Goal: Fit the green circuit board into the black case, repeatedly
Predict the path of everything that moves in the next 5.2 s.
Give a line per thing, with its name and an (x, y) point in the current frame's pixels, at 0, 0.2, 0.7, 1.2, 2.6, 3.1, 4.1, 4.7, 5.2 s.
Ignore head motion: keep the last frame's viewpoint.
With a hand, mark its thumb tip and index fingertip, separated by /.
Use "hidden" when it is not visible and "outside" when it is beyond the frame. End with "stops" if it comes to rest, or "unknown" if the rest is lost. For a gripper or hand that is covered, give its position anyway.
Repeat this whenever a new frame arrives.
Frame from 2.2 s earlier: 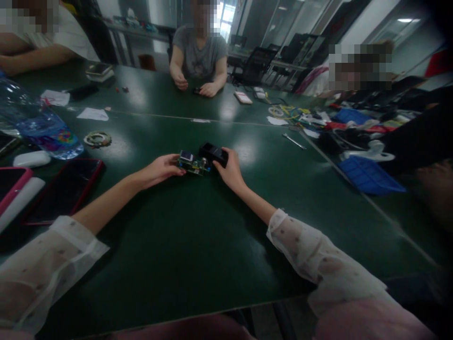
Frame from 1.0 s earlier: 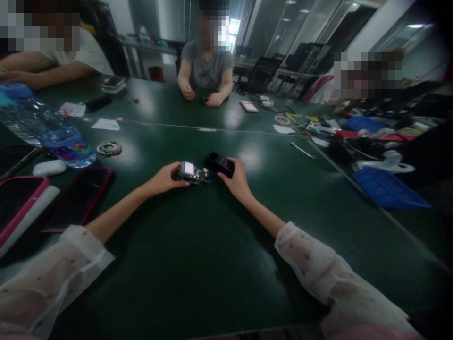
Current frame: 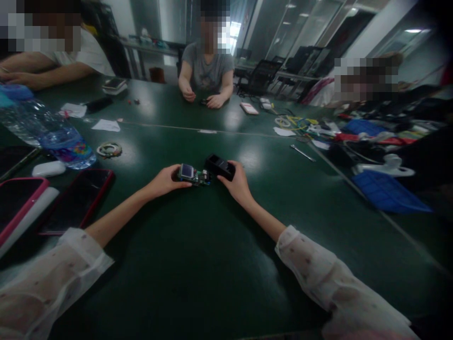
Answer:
green circuit board with small screen: (193, 176) (191, 173) (188, 171) (190, 176) (187, 169) stops
black plastic case: (220, 167) (220, 168) (220, 168) (223, 161) (204, 167) (195, 172) stops
left hand: (190, 186)/(190, 171) (189, 183)/(188, 170) (187, 181)/(186, 166) (186, 184)/(190, 169) (192, 172)/(194, 169) (183, 159)/(200, 165) (180, 160)/(199, 165) stops
right hand: (220, 176)/(227, 162) (221, 177)/(227, 162) (221, 176)/(227, 162) (221, 171)/(233, 157) (201, 180)/(208, 165) (195, 184)/(198, 160) (198, 183)/(202, 165) stops

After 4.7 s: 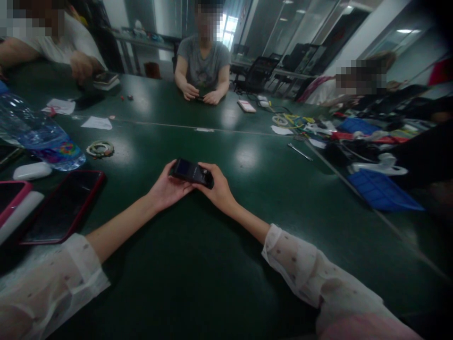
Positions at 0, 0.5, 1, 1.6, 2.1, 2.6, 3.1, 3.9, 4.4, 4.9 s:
black plastic case: (192, 173) (193, 173) (192, 173) (194, 173) (203, 166) (218, 158) (217, 162) stops
left hand: (179, 161)/(191, 166) (179, 161)/(193, 165) (175, 160)/(195, 165) (177, 162)/(195, 165) (178, 164)/(196, 166) (180, 167)/(193, 169) stops
right hand: (195, 184)/(198, 165) (195, 185)/(197, 165) (194, 184)/(197, 165) (194, 184)/(198, 167) (200, 177)/(209, 160) (217, 166)/(225, 154) (214, 169)/(224, 153) (218, 163)/(223, 152) (216, 167)/(221, 153) (215, 170)/(222, 156)

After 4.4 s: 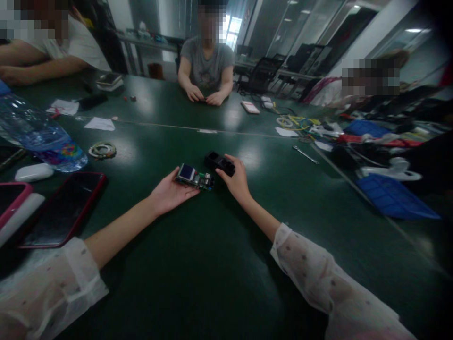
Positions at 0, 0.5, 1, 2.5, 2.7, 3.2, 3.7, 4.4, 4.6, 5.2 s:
black plastic case: (220, 163) (219, 163) (220, 155) (197, 177) stops
right hand: (219, 169)/(224, 155) (218, 172)/(225, 158) (215, 167)/(228, 151) (197, 190)/(200, 169) stops

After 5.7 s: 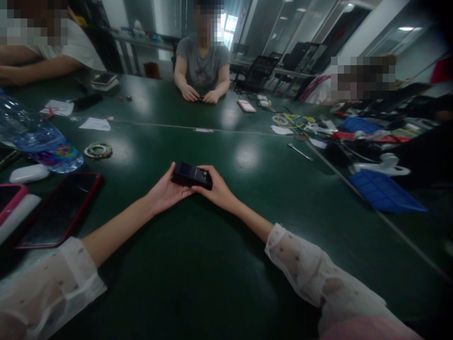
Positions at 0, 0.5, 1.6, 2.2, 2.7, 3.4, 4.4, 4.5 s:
black plastic case: (193, 176) (192, 176) (194, 175) (217, 157) (216, 162) stops
right hand: (193, 189)/(197, 169) (193, 188)/(197, 171) (194, 186)/(199, 170) (215, 166)/(225, 156) (213, 170)/(222, 160) stops

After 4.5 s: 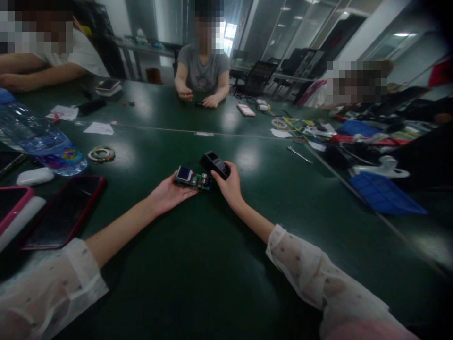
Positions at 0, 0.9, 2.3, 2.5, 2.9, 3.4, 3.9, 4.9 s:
black plastic case: (215, 165) (217, 163) (197, 177) (197, 177) (197, 178) stops
left hand: (180, 173)/(192, 172) (181, 173)/(193, 173) (174, 166)/(192, 170) (177, 169)/(192, 169) (180, 174)/(193, 171) (182, 175)/(194, 171) (176, 164)/(193, 171) (182, 170)/(192, 171)
right hand: (214, 172)/(222, 163) (215, 168)/(224, 160) (196, 187)/(200, 168) (196, 187)/(201, 169) (196, 189)/(200, 170) (196, 191)/(202, 170) (194, 192)/(197, 173) (194, 191)/(198, 173)

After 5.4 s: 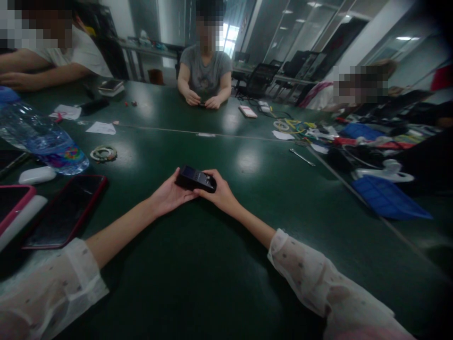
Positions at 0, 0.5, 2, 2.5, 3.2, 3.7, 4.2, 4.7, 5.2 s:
right hand: (196, 192)/(202, 175) (196, 192)/(203, 177) (197, 189)/(202, 166) (195, 190)/(199, 174) (196, 192)/(201, 176) (196, 192)/(201, 177) (195, 191)/(200, 177) (195, 191)/(201, 176) (197, 189)/(203, 172)

